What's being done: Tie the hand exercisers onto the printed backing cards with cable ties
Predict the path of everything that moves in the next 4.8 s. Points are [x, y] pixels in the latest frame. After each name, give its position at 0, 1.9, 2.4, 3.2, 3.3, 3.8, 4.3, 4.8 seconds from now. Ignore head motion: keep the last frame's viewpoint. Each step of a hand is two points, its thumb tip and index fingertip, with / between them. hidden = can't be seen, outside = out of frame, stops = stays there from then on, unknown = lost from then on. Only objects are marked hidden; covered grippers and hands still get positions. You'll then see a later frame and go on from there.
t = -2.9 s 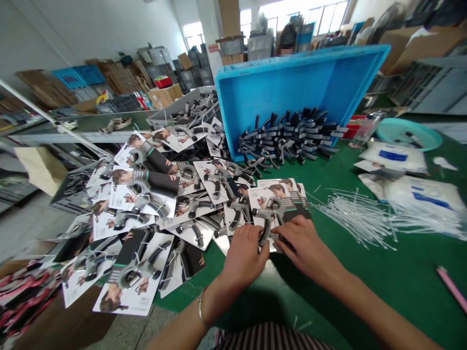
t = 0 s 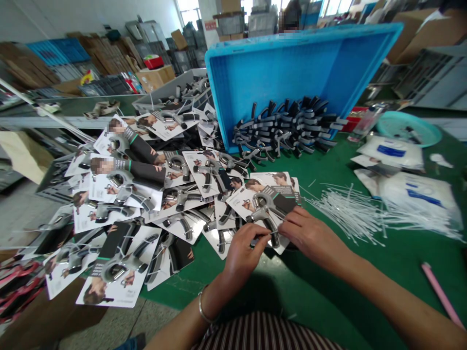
backing card with hand exerciser tied on: [264, 211] [200, 145] hidden hidden hidden hidden hidden hidden
white cable tie: hidden hidden hidden [332, 212] [333, 214] [301, 225] [275, 222] [283, 242]
left hand: [269, 236]/[271, 237] [184, 165]/[178, 156] [264, 204]/[257, 193] [260, 206]/[258, 196] [258, 205]/[257, 196] [277, 229]/[284, 213] [262, 243]/[264, 246] [254, 219]/[249, 213]
right hand: [283, 230]/[283, 237] [332, 239]/[327, 232] [341, 225]/[338, 224] [341, 214]/[339, 215] [342, 216]/[338, 217] [306, 228]/[308, 231] [285, 246]/[274, 231] [283, 241]/[281, 245]

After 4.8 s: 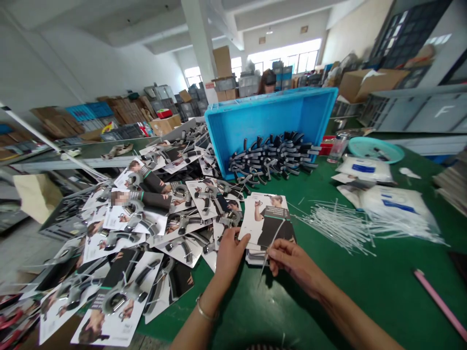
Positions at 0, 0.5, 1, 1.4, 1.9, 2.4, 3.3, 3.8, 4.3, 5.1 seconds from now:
printed backing card: [267, 221] [254, 224] [257, 227] [245, 237] [248, 242] [251, 247] [243, 237] [241, 232] [240, 227] [244, 235]
white cable tie: [271, 251] [278, 208] [274, 199] [249, 212] [241, 222] [248, 227] [248, 224] [244, 227] hidden hidden
left hand: [247, 234]/[242, 230] [229, 236]/[225, 236] [234, 238]/[231, 238] [215, 255]/[221, 252] unknown
right hand: [270, 249]/[270, 255] [270, 215]/[271, 218] [265, 204]/[267, 208] [247, 214]/[248, 217] [240, 226]/[239, 229] [247, 226]/[248, 228] [249, 225]/[249, 226] [254, 226]/[245, 229] [247, 228]/[246, 225] [312, 224]/[313, 224]

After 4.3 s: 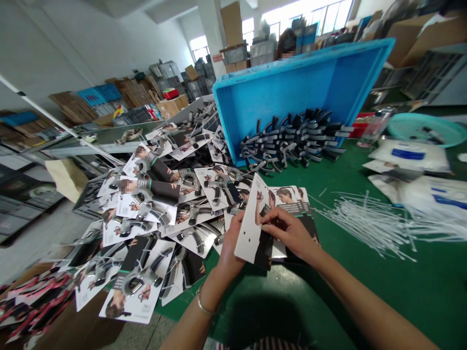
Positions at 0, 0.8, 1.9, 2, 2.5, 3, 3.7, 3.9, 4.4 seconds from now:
printed backing card: [256, 224] [260, 233] [286, 301] [286, 301] [280, 256] stops
white cable tie: hidden hidden [291, 243] [287, 243] [268, 213] [261, 223] [255, 230] stops
left hand: [257, 231]/[247, 214] [247, 238]/[249, 228] [258, 242]/[265, 262] [259, 242]/[265, 262] [251, 206]/[251, 221] [238, 224]/[247, 226] [249, 251]/[254, 242] [256, 266]/[261, 251] [252, 255]/[255, 241]
right hand: [265, 226]/[264, 223] [339, 222]/[340, 222] [278, 252]/[277, 250] [277, 253]/[275, 252] [257, 224]/[255, 224] [252, 230]/[252, 231] stops

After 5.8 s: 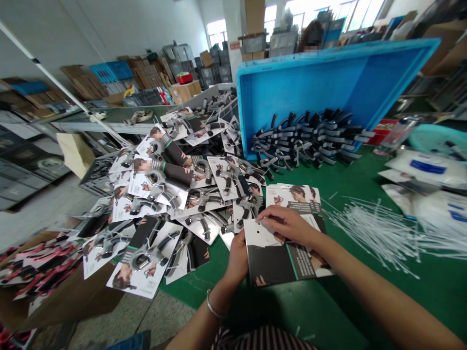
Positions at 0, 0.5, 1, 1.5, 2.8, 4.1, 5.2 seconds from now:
printed backing card: [286, 250] [284, 256] [283, 256] [287, 258] [281, 259] [297, 225] [294, 229]
grey and black hand exerciser: hidden hidden hidden hidden hidden [272, 161] [292, 224]
white cable tie: [263, 220] [260, 226] [260, 225] [267, 225] [270, 261] [304, 245] hidden
left hand: [262, 238]/[262, 228] [258, 245]/[260, 237] [259, 244]/[262, 242] [262, 243]/[267, 237] [243, 229]/[245, 223] [265, 236]/[265, 242] [284, 206]/[292, 202]
right hand: [264, 222]/[258, 222] [262, 226]/[256, 227] [262, 226]/[258, 227] [269, 223]/[264, 224] [258, 239]/[257, 240] [271, 163]/[273, 162] [306, 234]/[301, 232]

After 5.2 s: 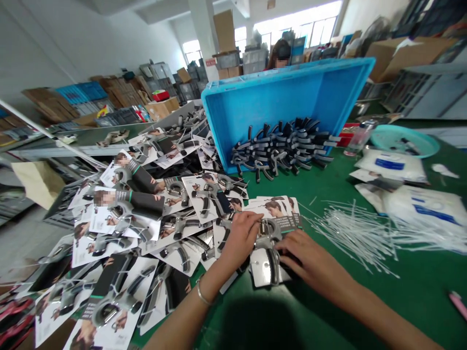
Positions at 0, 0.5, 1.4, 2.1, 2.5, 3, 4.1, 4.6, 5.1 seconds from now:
printed backing card: [271, 251] [277, 252] [274, 253] [275, 250] [271, 243] [274, 240] [271, 246] stops
left hand: [261, 226]/[268, 220] [271, 236]/[276, 231] [270, 236]/[276, 232] [274, 245]/[277, 249] [283, 275]/[274, 255] [260, 272]/[258, 259] [246, 266]/[253, 261] [248, 262]/[252, 261] [257, 266]/[261, 263]
right hand: [283, 256]/[279, 253] [275, 231]/[277, 237] [274, 245]/[275, 249] [275, 235]/[270, 231] [278, 239]/[274, 240] [269, 268]/[271, 273] [269, 264]/[257, 261] [267, 265]/[267, 269] [271, 267]/[272, 274]

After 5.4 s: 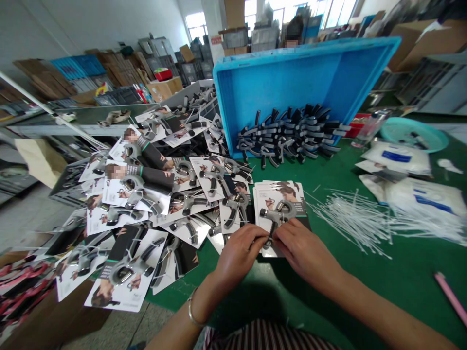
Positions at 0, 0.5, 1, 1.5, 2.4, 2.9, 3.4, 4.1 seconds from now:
printed backing card: [281, 220] [281, 220] [281, 219] [280, 219] [282, 220] [282, 221] [281, 221] [227, 172]
grey and black hand exerciser: [277, 219] [276, 219] [277, 218] [276, 218] [278, 217] [279, 217] [278, 218] [224, 174]
left hand: [265, 239]/[269, 237] [265, 239]/[268, 237] [265, 241]/[269, 240] [262, 236]/[265, 234] [267, 242]/[270, 233] [264, 240]/[270, 237] [270, 250]/[266, 227] [208, 195]/[206, 185]

